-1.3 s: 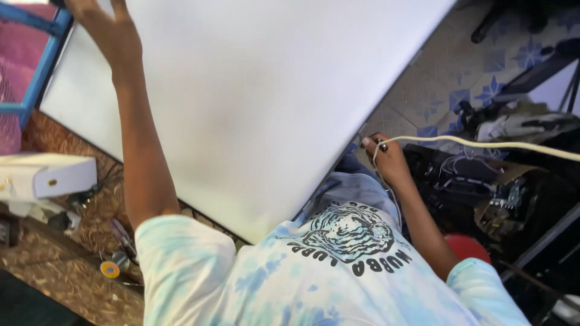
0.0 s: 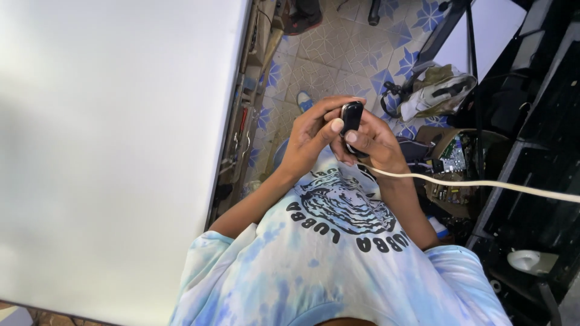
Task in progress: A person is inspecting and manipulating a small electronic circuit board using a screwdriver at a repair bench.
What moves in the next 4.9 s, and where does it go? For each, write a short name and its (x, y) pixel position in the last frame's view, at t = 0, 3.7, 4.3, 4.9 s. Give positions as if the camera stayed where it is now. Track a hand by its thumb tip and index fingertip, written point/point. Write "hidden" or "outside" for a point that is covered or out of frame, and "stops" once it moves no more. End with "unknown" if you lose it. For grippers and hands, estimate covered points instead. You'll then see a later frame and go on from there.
black car key fob: (351, 120) (206, 197) (219, 218) (216, 213)
left hand: (340, 118)/(355, 95) (203, 186)/(217, 192) (218, 203)/(232, 212) (211, 198)/(223, 202)
right hand: (345, 135)/(332, 122) (242, 160)/(241, 162) (314, 189)/(305, 190) (298, 169)/(293, 167)

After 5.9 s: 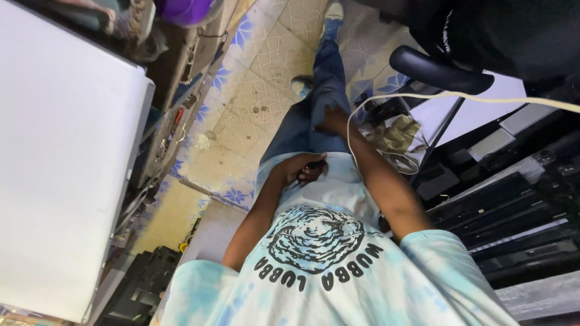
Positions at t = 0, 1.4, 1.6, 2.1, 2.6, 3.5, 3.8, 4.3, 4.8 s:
black car key fob: (314, 167) (317, 172) (318, 171) (315, 161) (284, 129) (261, 152) (272, 173) (236, 163) (23, 152)
left hand: (329, 156)/(320, 171) (324, 159)/(328, 176) (324, 159)/(330, 176) (322, 145)/(316, 169) (281, 112)/(296, 126) (252, 138)/(265, 143) (263, 168)/(278, 172) (215, 157)/(243, 147) outside/(28, 111)
right hand: (309, 131)/(328, 109) (311, 132)/(326, 108) (309, 132)/(326, 108) (318, 125)/(328, 108) (348, 103)/(345, 99) (376, 59)/(373, 53) outside unknown

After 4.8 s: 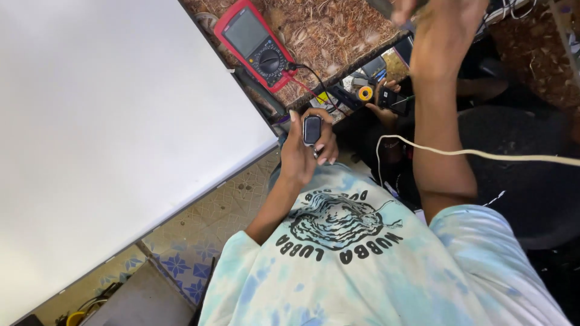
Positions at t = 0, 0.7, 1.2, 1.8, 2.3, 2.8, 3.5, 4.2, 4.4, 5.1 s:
black car key fob: (312, 129) (277, 112) (307, 103) (328, 102) (333, 107) (338, 117) (332, 99) (326, 83) (331, 76) (321, 71)
green and black precision screwdriver: (385, 7) (351, 122) (383, 108) (402, 108) (404, 113) (400, 111) (379, 99) (359, 65) (364, 62) (359, 59)
left hand: (293, 113)/(331, 120) (263, 94)/(306, 105) (294, 84)/(335, 98) (317, 82)/(355, 97) (322, 87)/(359, 101) (336, 99)/(355, 110) (323, 78)/(344, 95) (323, 59)/(342, 81) (325, 53)/(344, 78) (314, 52)/(340, 73)
right hand: outside/(388, 17) (355, 122)/(373, 115) (391, 107)/(404, 99) (413, 107)/(424, 99) (418, 112)/(427, 107) (389, 109)/(424, 97) (389, 101)/(393, 87) (367, 71)/(371, 50) (373, 47)/(375, 53) (359, 63)/(370, 51)

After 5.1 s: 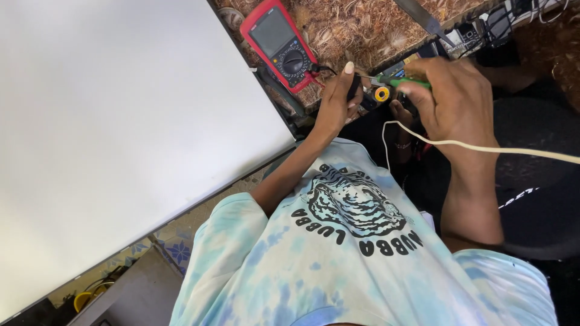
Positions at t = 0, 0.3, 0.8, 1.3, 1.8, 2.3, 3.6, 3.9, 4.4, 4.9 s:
black car key fob: (353, 86) (353, 87) (353, 83) (356, 68) (360, 62) (370, 71) (365, 62) (357, 59) (357, 54) (363, 52)
green and black precision screwdriver: (399, 82) (401, 79) (391, 82) (401, 62) (413, 47) (390, 58) (381, 55) (374, 58) (412, 44) (415, 48)
left hand: (349, 67)/(372, 89) (348, 66)/(373, 86) (345, 59)/(374, 78) (348, 45)/(382, 59) (353, 44)/(378, 43) (368, 56)/(378, 39) (362, 48)/(371, 52) (354, 38)/(366, 56) (350, 36)/(371, 42) (355, 33)/(377, 41)
right hand: (400, 88)/(410, 73) (398, 88)/(410, 72) (403, 81)/(403, 75) (414, 65)/(416, 61) (401, 44)/(405, 48) (369, 60)/(374, 63) (363, 53)/(374, 67) (364, 54)/(366, 50) (427, 42)/(429, 43) (434, 46)/(437, 48)

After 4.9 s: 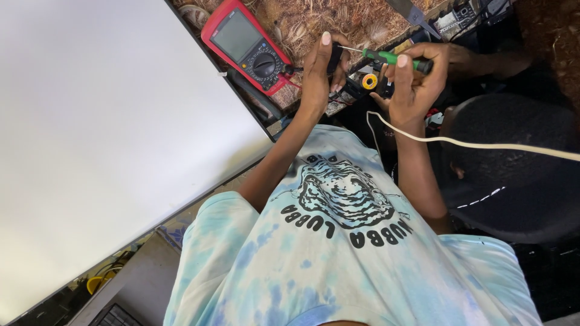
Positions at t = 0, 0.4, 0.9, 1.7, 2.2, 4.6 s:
black car key fob: (334, 58) (330, 52) (334, 52) (327, 48) (324, 46) (318, 46)
green and black precision screwdriver: (386, 57) (373, 55) (377, 44) (380, 37) (359, 57) hidden
left hand: (325, 39)/(350, 45) (322, 34)/(344, 40) (326, 35)/(346, 38) (316, 30)/(342, 30) (314, 28)/(341, 34) (319, 35)/(332, 41)
right hand: (405, 56)/(410, 55) (387, 55)/(389, 60) (392, 46)/(388, 35) (390, 36)/(391, 33) (369, 53)/(370, 53) unknown

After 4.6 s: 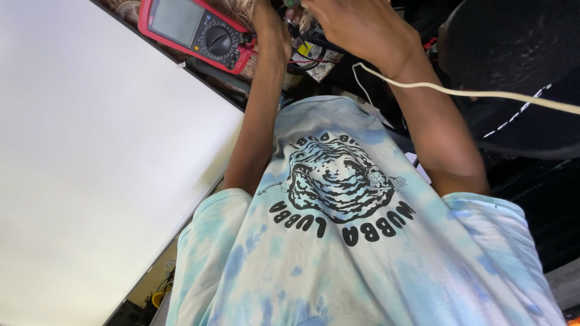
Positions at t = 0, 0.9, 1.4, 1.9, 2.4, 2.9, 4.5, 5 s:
black car key fob: (277, 5) (282, 4) outside outside outside stops
green and black precision screwdriver: hidden hidden hidden outside outside outside (295, 4) (296, 2)

